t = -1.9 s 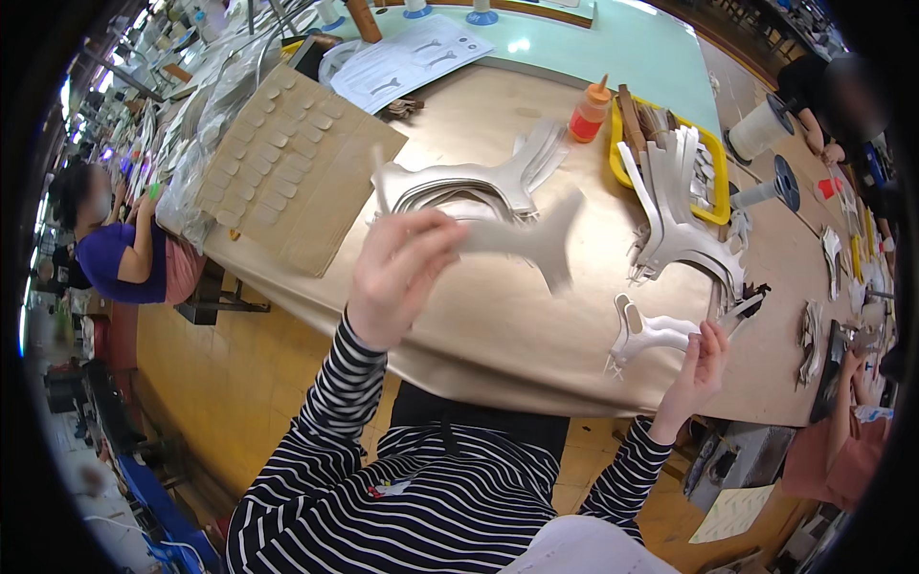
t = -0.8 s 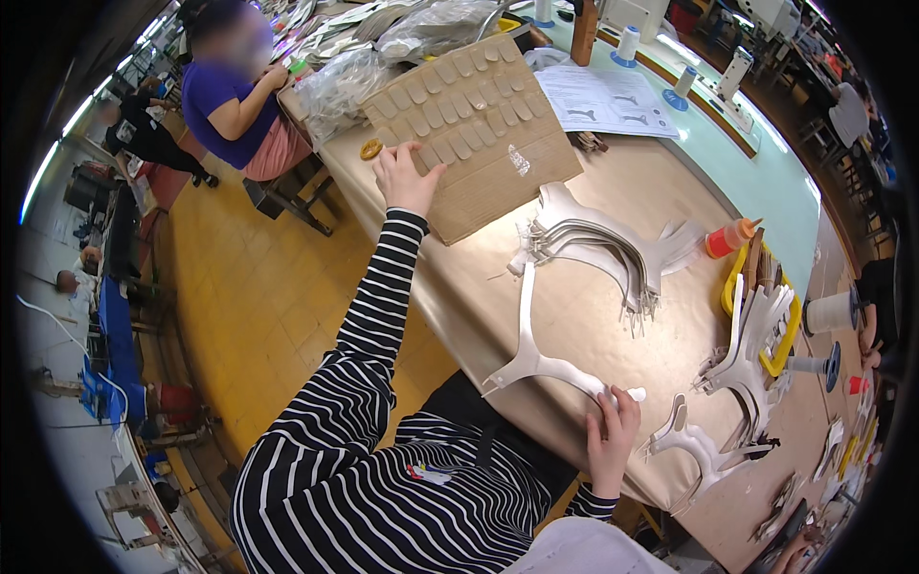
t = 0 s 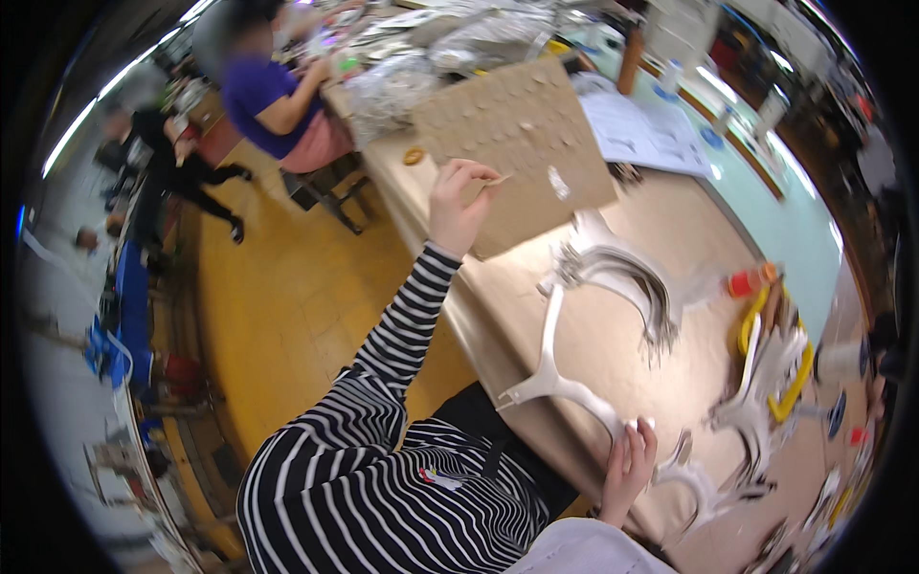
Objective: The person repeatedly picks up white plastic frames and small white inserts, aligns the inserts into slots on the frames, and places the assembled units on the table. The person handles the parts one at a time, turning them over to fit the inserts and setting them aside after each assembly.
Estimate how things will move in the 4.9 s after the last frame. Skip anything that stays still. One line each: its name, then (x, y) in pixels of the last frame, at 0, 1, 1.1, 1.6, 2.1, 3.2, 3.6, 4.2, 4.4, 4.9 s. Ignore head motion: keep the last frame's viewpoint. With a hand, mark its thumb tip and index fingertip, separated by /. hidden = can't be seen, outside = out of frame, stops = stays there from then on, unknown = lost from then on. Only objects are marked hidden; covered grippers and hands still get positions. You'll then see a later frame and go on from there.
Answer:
small beige oval insert: (495, 181) (673, 436) (672, 434) (675, 431) (676, 417) stops
left hand: (496, 192)/(494, 187) (546, 322)/(568, 311) (539, 288)/(559, 274) (624, 433)/(621, 432) (624, 424)/(617, 420) (626, 423)/(615, 420) (628, 423)/(616, 418) (628, 423)/(615, 421) (628, 423)/(614, 420) (618, 424)/(625, 410)
right hand: (620, 443)/(628, 426) (636, 444)/(631, 443) (633, 443)/(628, 442) (633, 443)/(629, 443) (631, 433)/(626, 438) (634, 429)/(625, 440) (633, 430)/(626, 442) (628, 448)/(642, 427) (623, 452)/(643, 425) (620, 456)/(640, 425)

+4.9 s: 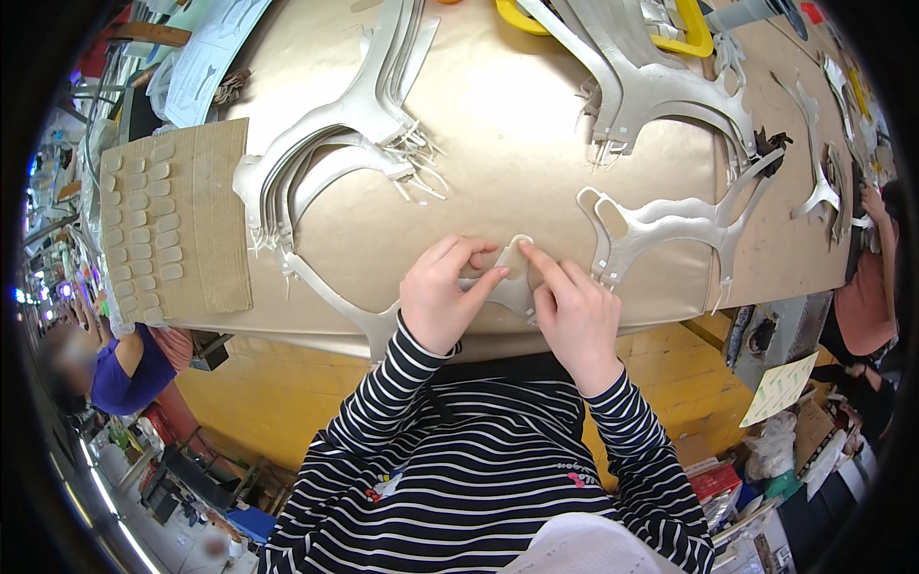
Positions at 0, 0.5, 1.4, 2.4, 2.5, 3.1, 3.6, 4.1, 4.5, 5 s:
white Y-shaped frame piece: (383, 321) (383, 321) (383, 321) (383, 321) (383, 321) (383, 321) (383, 321) (383, 321) (384, 334) (448, 297)
small beige oval insert: (514, 258) (516, 258) (516, 258) (517, 256) (516, 254) (515, 247) (517, 247) (515, 248) (516, 261) (490, 256)
left hand: (501, 269)/(490, 248) (502, 268)/(488, 246) (504, 273)/(485, 246) (507, 266)/(487, 244) (507, 265)/(487, 244) (512, 291)/(514, 247) (505, 294)/(511, 259) (500, 297)/(495, 237) (510, 286)/(503, 271) (483, 274)/(468, 255)
right hand: (548, 287)/(527, 242) (553, 283)/(527, 243) (554, 277)/(532, 245) (525, 279)/(526, 243) (525, 278)/(526, 240) (536, 280)/(532, 239) (529, 282)/(524, 240) (532, 291)/(549, 252) (519, 271)/(521, 260) (510, 289)/(511, 269)

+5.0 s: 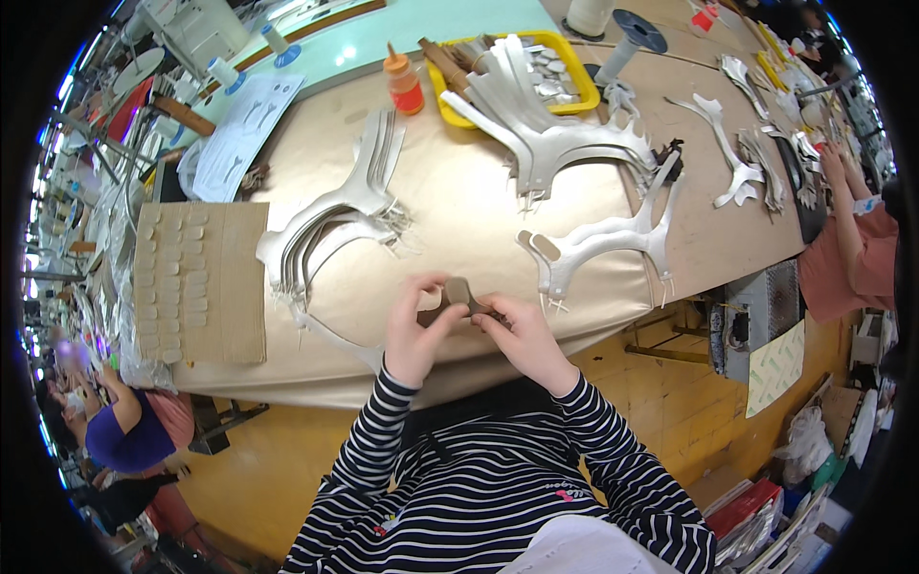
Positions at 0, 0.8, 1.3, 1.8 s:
white Y-shaped frame piece: (428, 317) (606, 235) stops
small beige oval insert: (458, 293) (544, 247) stops
left hand: (455, 307)/(441, 293) (476, 340)/(478, 337) (472, 330)/(472, 327) (474, 321)/(472, 320)
right hand: (477, 315)/(476, 301) (617, 200)/(634, 175) (603, 270)/(606, 281) (601, 264)/(605, 276)

